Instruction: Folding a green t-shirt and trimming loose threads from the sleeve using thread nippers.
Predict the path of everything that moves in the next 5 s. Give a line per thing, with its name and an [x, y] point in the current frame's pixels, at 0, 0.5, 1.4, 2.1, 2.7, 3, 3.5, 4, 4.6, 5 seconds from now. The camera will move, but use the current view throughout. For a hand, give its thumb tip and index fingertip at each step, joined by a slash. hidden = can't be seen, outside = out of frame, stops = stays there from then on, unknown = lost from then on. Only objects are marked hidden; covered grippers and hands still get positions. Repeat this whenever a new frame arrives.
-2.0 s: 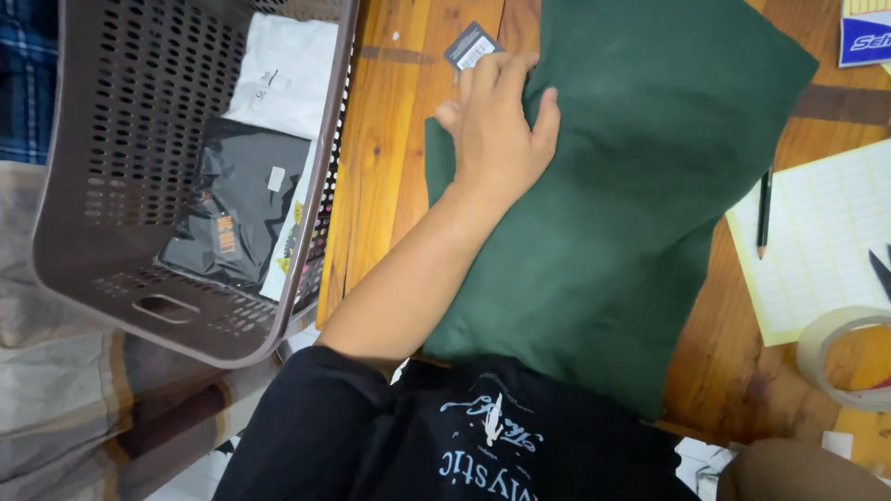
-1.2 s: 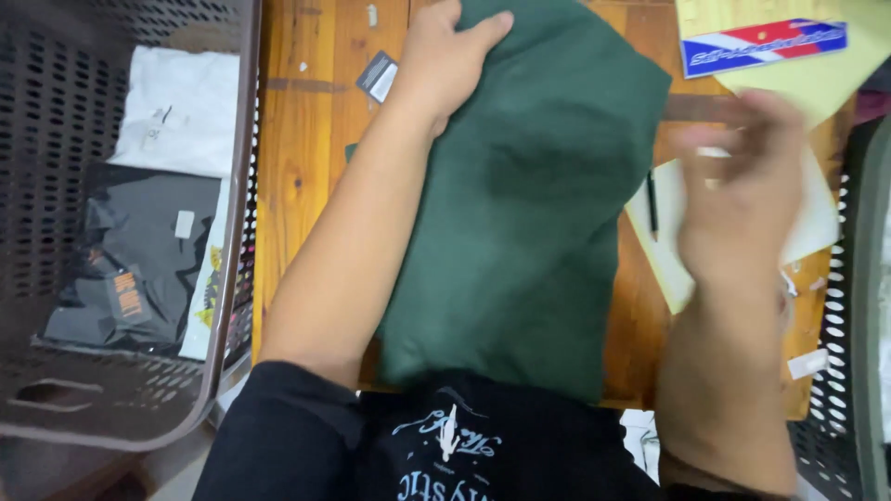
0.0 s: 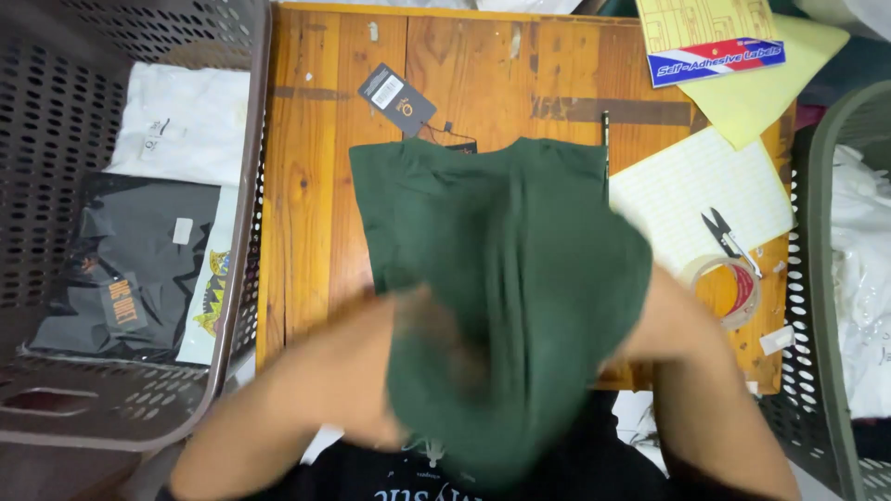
green long-sleeved shirt: [494, 285] [475, 265] [464, 205] [467, 213] [469, 245] [469, 258] [469, 217] [466, 193] [461, 181] [463, 202]
left hand: [477, 406]/[496, 358] [434, 342]/[435, 254] [371, 321]/[426, 302] [419, 231]/[403, 194] [406, 407]/[429, 362] [422, 345]/[420, 318] [423, 142]/[362, 114] [424, 125]/[391, 85] [408, 201]/[409, 165] [406, 242]/[411, 207]
right hand: [560, 252]/[599, 156] [513, 336]/[497, 268] [566, 318]/[536, 288] [522, 299]/[534, 229] [522, 414]/[502, 365] [498, 427]/[485, 346] [559, 149]/[581, 124] [509, 143]/[543, 92] [521, 227]/[531, 181] [539, 252]/[521, 215]

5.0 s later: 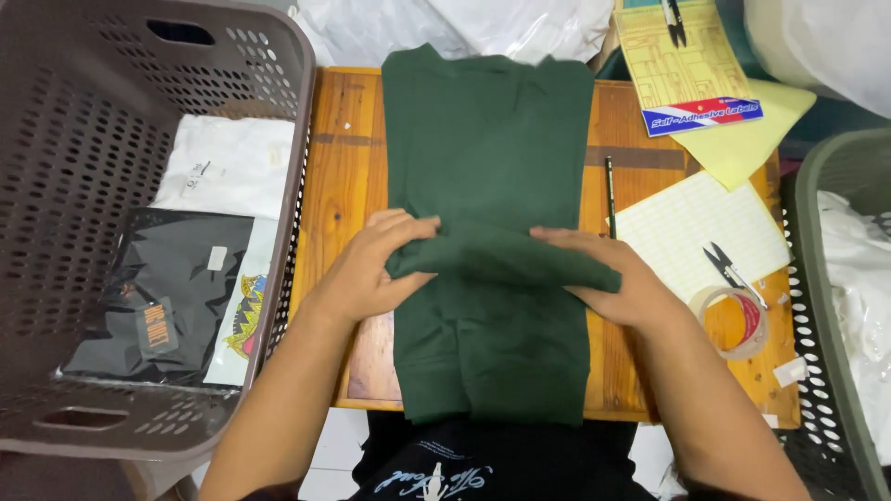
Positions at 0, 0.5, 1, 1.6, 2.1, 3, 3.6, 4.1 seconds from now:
green long-sleeved shirt: [487, 237] [497, 260] [490, 252] [495, 255] [510, 278] [506, 279] [502, 264] [498, 253]
left hand: [435, 272]/[441, 240] [444, 170]/[434, 147] [490, 233]/[490, 192] [468, 368]/[461, 345] [517, 386]/[514, 350] [434, 318]/[426, 318] [487, 306]/[483, 299] [453, 257]/[459, 260]
right hand: [558, 282]/[541, 249] [590, 194]/[589, 171] [493, 245]/[491, 191] [510, 396]/[500, 336] [625, 300]/[615, 291] [630, 324]/[651, 321] [509, 325]/[511, 308] [535, 285]/[529, 275]

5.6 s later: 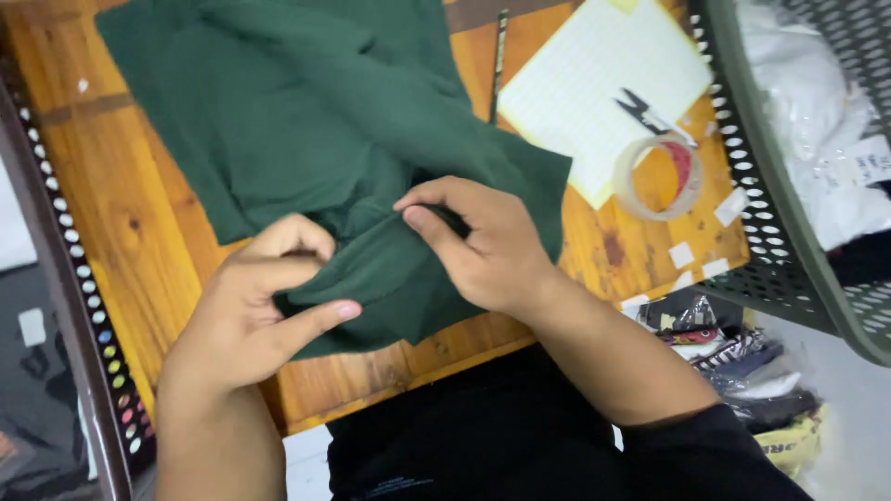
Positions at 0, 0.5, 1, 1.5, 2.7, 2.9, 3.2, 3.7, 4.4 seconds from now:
green long-sleeved shirt: [355, 167] [352, 166] [326, 183] [325, 183] [334, 155] [345, 170] [338, 176] [340, 174] [345, 188]
black thread nippers: [649, 116] [649, 116] [650, 117] [558, 178] [427, 230] [434, 239] [432, 236] [448, 217] [437, 235]
left hand: [362, 306]/[318, 312] [336, 271]/[342, 245] [354, 301]/[343, 280] [361, 295]/[348, 276] [359, 268]/[349, 232] [368, 272]/[355, 247] [360, 269]/[357, 249] [366, 272]/[361, 253] [380, 283]/[371, 268]
right hand: [412, 215]/[402, 210] [656, 100]/[671, 84] [643, 136]/[656, 104] [522, 207]/[508, 163] [367, 261]/[359, 250] [375, 267]/[367, 257] [371, 260]/[368, 258] [392, 244]/[384, 230] [387, 266]/[393, 267]

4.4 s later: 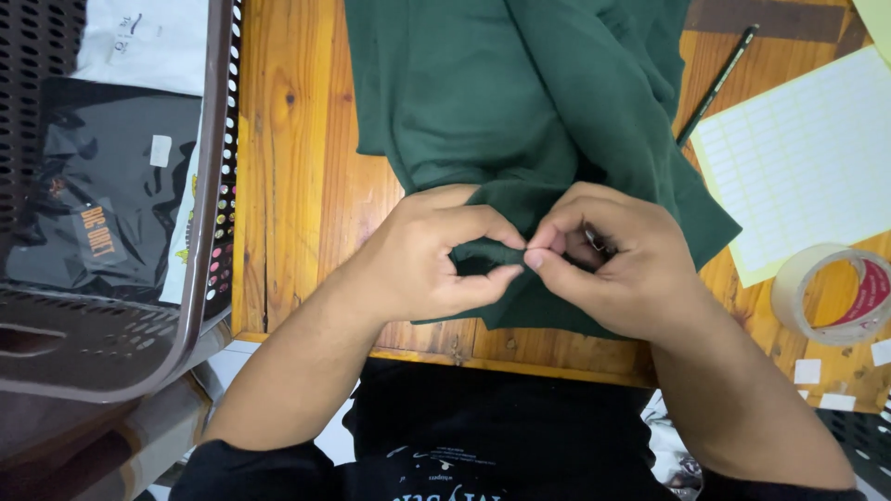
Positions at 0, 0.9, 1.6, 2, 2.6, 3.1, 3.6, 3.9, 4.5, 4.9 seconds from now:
black thread nippers: [596, 242] [587, 250] [601, 258] [593, 250] [591, 249] [595, 247] [564, 261] [553, 262] [542, 262] [536, 261]
left hand: [514, 263]/[516, 245] [507, 245]/[512, 242] [497, 226]/[498, 238] [493, 220]/[493, 227] [497, 227]/[497, 239] [500, 231]/[515, 228] [493, 221]/[507, 248] [495, 221]/[509, 248] [501, 231]/[504, 247] [502, 231]/[500, 247]
right hand: [529, 250]/[538, 254] [525, 259]/[526, 237] [540, 238]/[547, 243] [534, 250]/[538, 230] [559, 257]/[564, 216] [571, 258]/[570, 214] [542, 270]/[547, 237] [537, 273]/[541, 240] [527, 271]/[538, 244] [522, 269]/[533, 249]

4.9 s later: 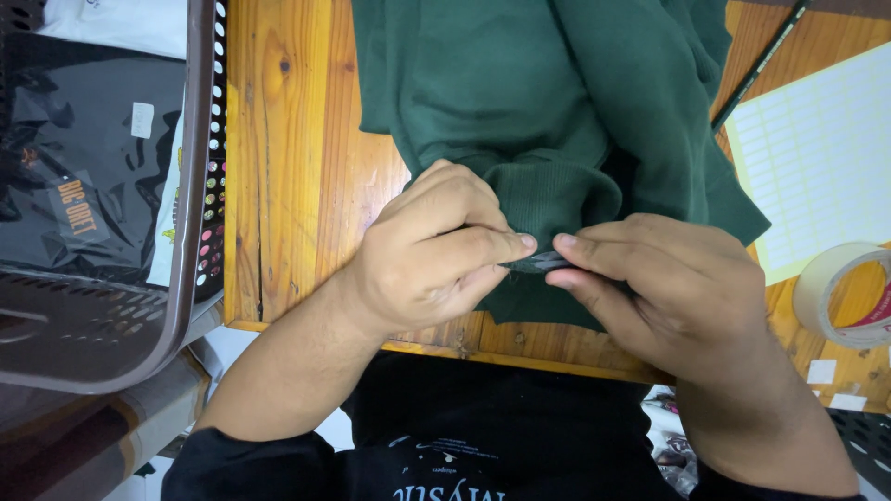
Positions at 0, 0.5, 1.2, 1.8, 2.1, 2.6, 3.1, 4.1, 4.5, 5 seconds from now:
black thread nippers: [560, 262] [565, 256] [593, 265] [586, 267] [583, 268] [589, 264] [594, 266] [598, 264] [583, 264] [582, 264]
left hand: [527, 229]/[525, 249] [523, 232]/[530, 243] [539, 258]/[542, 250] unknown
right hand: [546, 271]/[560, 249] [554, 265]/[566, 246] [569, 279]/[583, 250] [561, 283]/[580, 257] [559, 279]/[578, 257] [571, 275]/[590, 252] [570, 281]/[583, 251] [575, 274]/[590, 248] [566, 278]/[581, 252] [569, 276]/[583, 255]

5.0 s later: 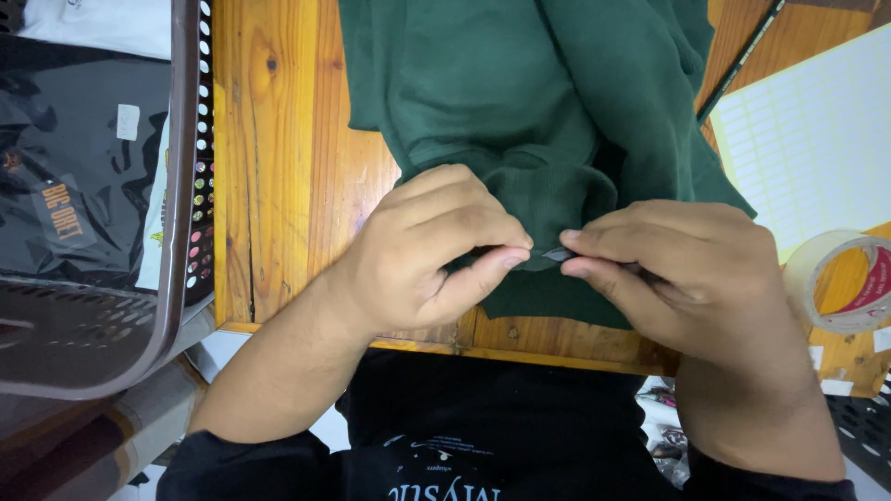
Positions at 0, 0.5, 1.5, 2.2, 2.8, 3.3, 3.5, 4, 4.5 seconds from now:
green long-sleeved shirt: [536, 153] [525, 157] [513, 158] [530, 158] [535, 152] stops
black thread nippers: [571, 256] [572, 270] [548, 257] [589, 242] [625, 256] [614, 269] [618, 252] [630, 237] [604, 244]
left hand: [521, 246]/[522, 247] [506, 239]/[511, 243] [499, 234]/[505, 248] [238, 183]/[244, 111] [525, 248]/[521, 244] [521, 242]/[521, 238] [524, 242]/[527, 237] [525, 239]/[542, 226] [523, 234]/[544, 236]
right hand: [558, 269]/[572, 247] [554, 282]/[561, 243] [531, 272]/[530, 252] [566, 256]/[558, 248] [558, 257]/[569, 236] [546, 251]/[551, 248] [543, 250]/[550, 246] [571, 253]/[568, 221] [571, 268]/[595, 223]

